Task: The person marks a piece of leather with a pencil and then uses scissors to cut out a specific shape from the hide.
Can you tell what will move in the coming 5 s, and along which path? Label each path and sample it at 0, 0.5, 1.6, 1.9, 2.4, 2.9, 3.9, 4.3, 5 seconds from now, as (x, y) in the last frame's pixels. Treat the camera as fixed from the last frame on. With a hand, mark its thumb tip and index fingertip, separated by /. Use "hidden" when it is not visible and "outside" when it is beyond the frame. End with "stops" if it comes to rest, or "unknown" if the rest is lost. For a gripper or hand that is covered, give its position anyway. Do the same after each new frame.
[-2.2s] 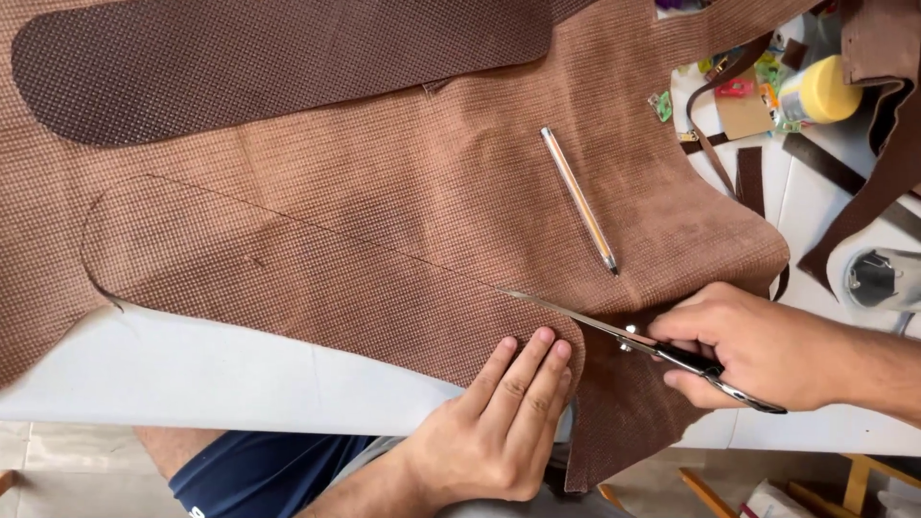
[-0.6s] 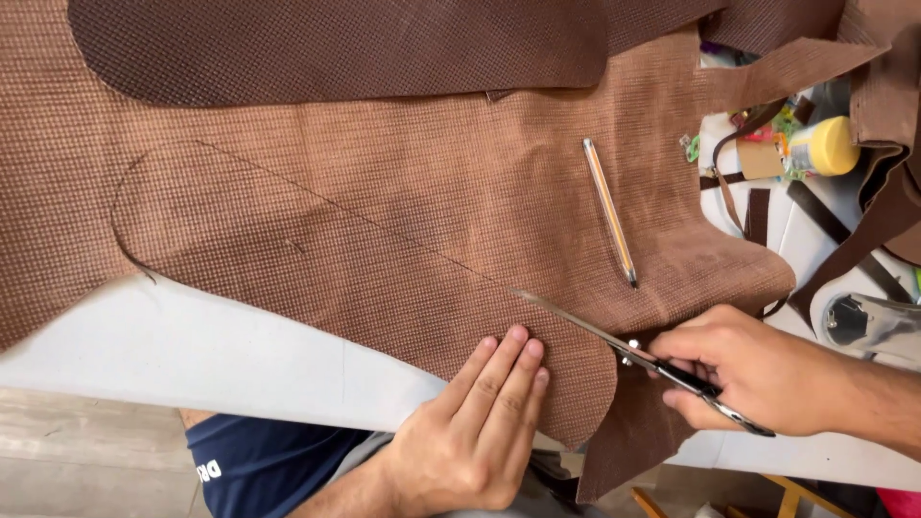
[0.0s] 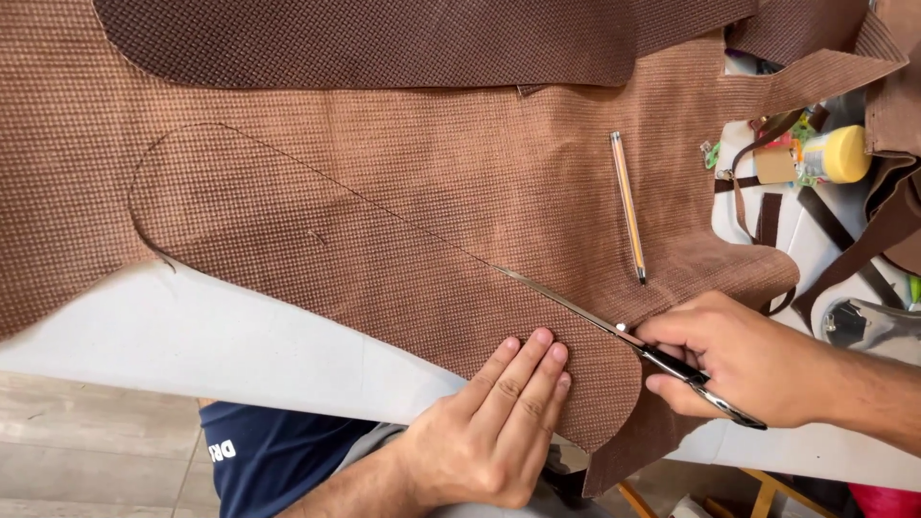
metal scissors with black handles: (633, 341) (638, 341) (615, 327) (594, 316) (579, 311) (557, 295) (544, 286) (518, 271) (489, 252)
left hand: (551, 409)/(571, 376) (551, 412)/(570, 381) (495, 409)/(521, 350) (477, 400)/(511, 353) (476, 394)/(507, 352) (478, 403)/(512, 357) (405, 352)/(440, 308) (399, 351)/(438, 307) (396, 357)/(441, 310)
right hand: (645, 380)/(685, 377) (661, 382)/(663, 380) (631, 361)/(676, 353) (609, 366)/(625, 352) (586, 350)/(642, 337) (566, 343)/(602, 331) (563, 333)/(576, 322) (528, 314)/(577, 297) (494, 299)/(539, 276)

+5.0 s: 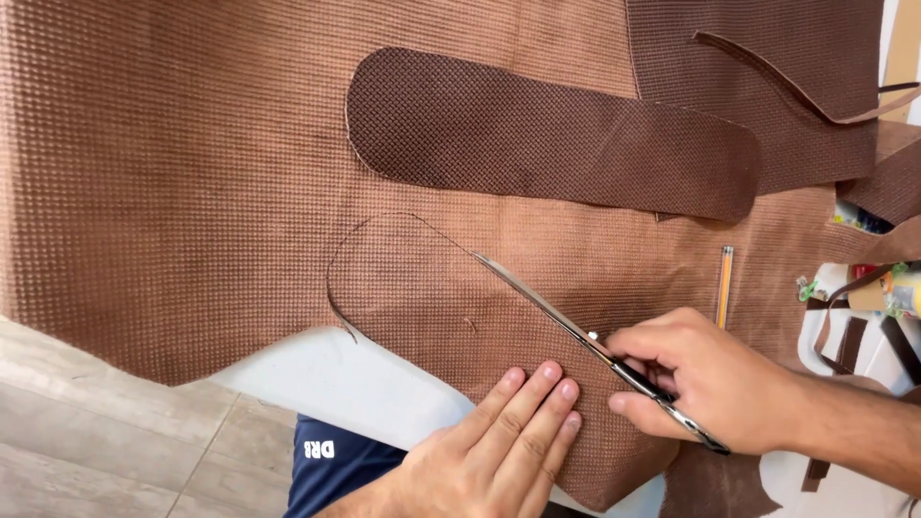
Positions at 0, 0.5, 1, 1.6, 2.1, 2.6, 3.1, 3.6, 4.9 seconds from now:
metal scissors with black handles: (603, 353) (604, 358) (577, 331) (579, 330) (562, 309) (539, 288) (539, 281) (534, 246) (554, 226)
left hand: (545, 463)/(577, 417) (545, 457)/(572, 415) (468, 405)/(495, 354) (447, 401)/(487, 348) (457, 381)/(485, 347) (461, 375)/(487, 348) (461, 371)/(482, 347) (463, 369)/(483, 340) (424, 350)/(446, 326)
right hand: (604, 400)/(652, 389) (611, 395)/(662, 395) (578, 381)/(596, 375) (589, 371)/(605, 367) (569, 346)/(559, 334) (540, 329)/(534, 308) (548, 317)/(537, 296) (555, 276)/(537, 254) (593, 239)/(604, 227)

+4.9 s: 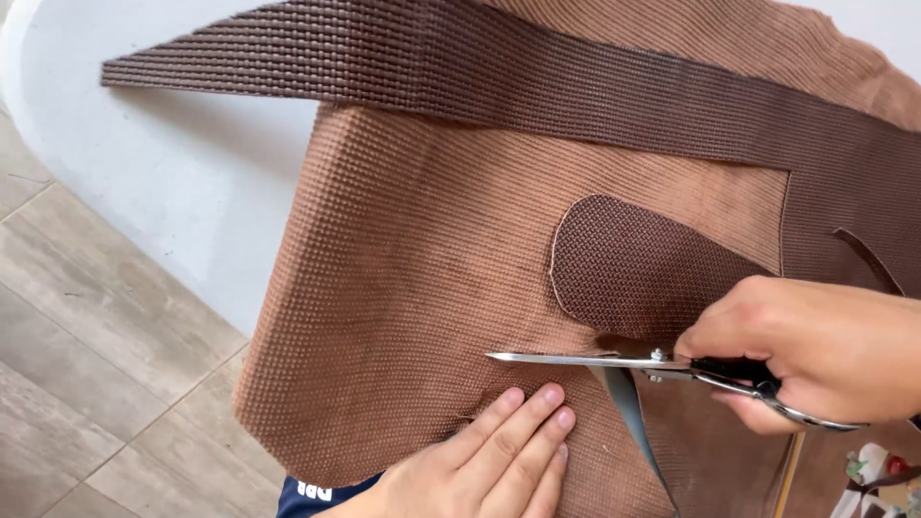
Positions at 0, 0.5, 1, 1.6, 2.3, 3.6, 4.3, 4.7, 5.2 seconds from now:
metal scissors with black handles: (671, 368) (784, 494) outside outside outside outside outside (723, 496) (684, 485)
tan rounded leather cutout: (597, 468) (597, 468) (597, 468) (597, 468) (597, 468) (597, 468) (597, 468) (597, 468) outside
left hand: (546, 469)/(566, 447) outside/(464, 446) outside outside outside outside outside outside outside
right hand: (711, 399)/(723, 391) outside/(762, 483) outside outside outside outside outside outside outside/(749, 513)

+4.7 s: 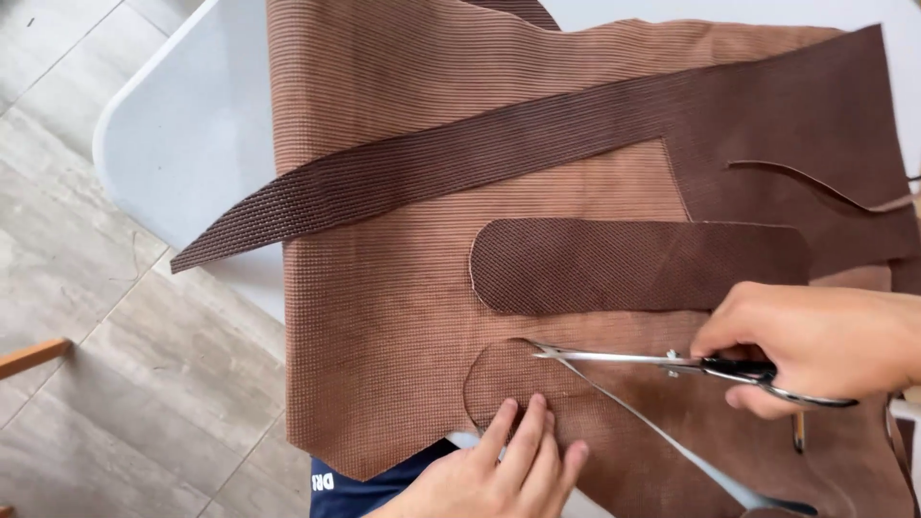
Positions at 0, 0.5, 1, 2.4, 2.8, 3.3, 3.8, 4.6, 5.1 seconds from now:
metal scissors with black handles: (688, 364) (642, 353) (593, 329) (577, 313) (571, 315) (559, 317) (557, 316) (560, 325) (554, 340)
tan rounded leather cutout: (612, 453) (554, 421) (546, 404) (536, 397) (527, 408) (515, 419) (513, 421) (550, 460) (570, 489)
left hand: (556, 470)/(578, 446) (523, 456)/(551, 455) (506, 444)/(554, 445) (510, 424)/(537, 418) (515, 439)/(538, 439) (506, 451)/(531, 448) (510, 454)/(530, 450) (538, 478)/(552, 469) outside/(568, 495)
right hand: (731, 399)/(741, 384) (688, 381)/(697, 358) (646, 346)/(648, 320) (637, 301)/(626, 276) (634, 307)/(624, 285) (626, 308)/(613, 283) (620, 315)/(608, 289) (626, 326)/(617, 295) (618, 349)/(612, 323)

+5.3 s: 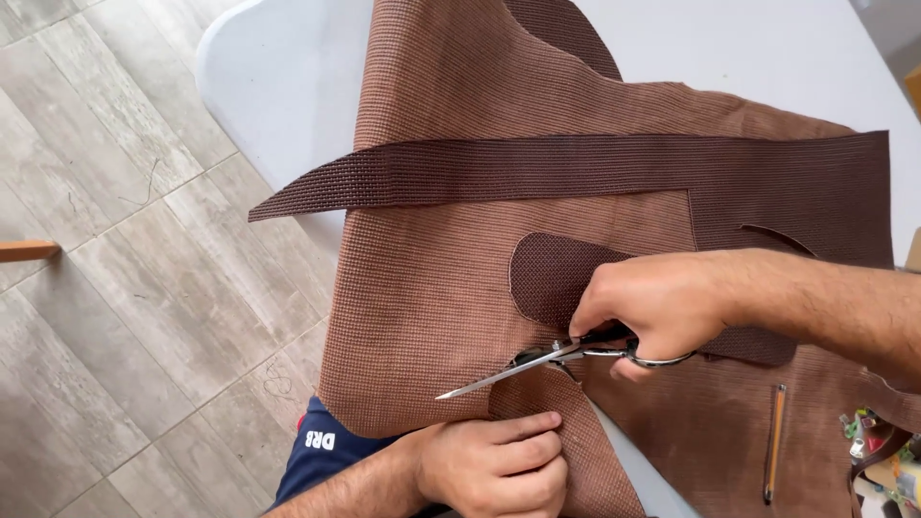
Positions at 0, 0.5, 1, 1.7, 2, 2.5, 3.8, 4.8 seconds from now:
metal scissors with black handles: (567, 350) (625, 335) (840, 398) outside outside outside outside outside
tan rounded leather cutout: (581, 460) (592, 476) (659, 393) (593, 341) (799, 489) outside outside outside
left hand: (559, 494)/(556, 482) (567, 509)/(566, 492) (647, 333)/(655, 325) (593, 455)/(630, 445) (794, 509)/(770, 494) outside outside outside
right hand: (626, 367)/(624, 343) (686, 370)/(671, 343) (843, 481)/(848, 414) outside outside outside outside outside

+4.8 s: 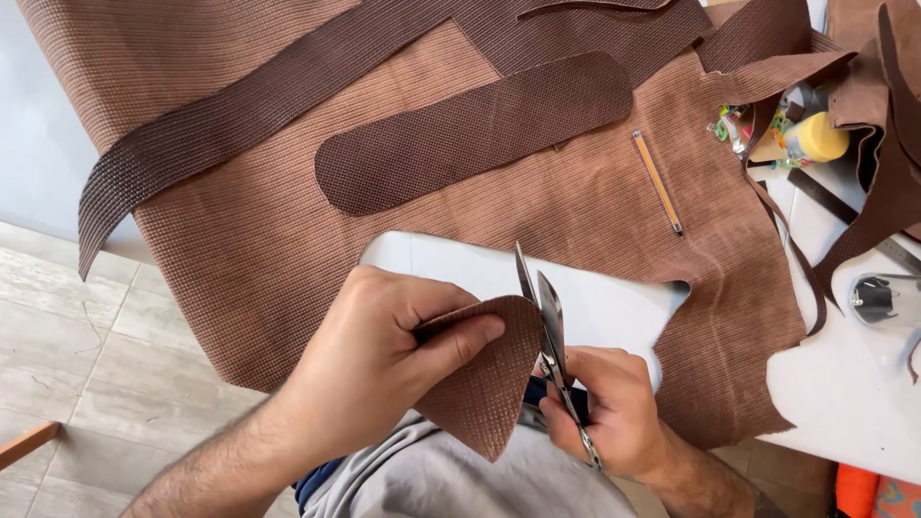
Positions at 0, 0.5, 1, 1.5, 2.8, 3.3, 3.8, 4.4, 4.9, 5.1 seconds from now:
metal scissors with black handles: (555, 368) (568, 365) (615, 226) (798, 219) (798, 219) (798, 219) (798, 219) hidden hidden hidden
tan rounded leather cutout: (482, 377) (458, 364) (12, 357) outside (597, 265) (546, 346) (565, 375) (615, 129) (543, 196) (616, 138)
dark brown rounded leather cutout: (475, 132) (475, 132) (475, 132) (475, 132) (584, 133) (576, 230) (575, 267) (564, 293) (599, 280) (589, 334)
left hand: (500, 324)/(448, 360) (488, 300)/(431, 330) unknown
right hand: (542, 395)/(557, 393) (558, 388)/(560, 376) (627, 285)/(642, 229) (507, 483)/(469, 312) (689, 228)/(676, 239) (670, 220)/(645, 179) (640, 242)/(601, 207) (720, 155)/(711, 109) (696, 149)/(599, 119) (722, 202)/(621, 147)

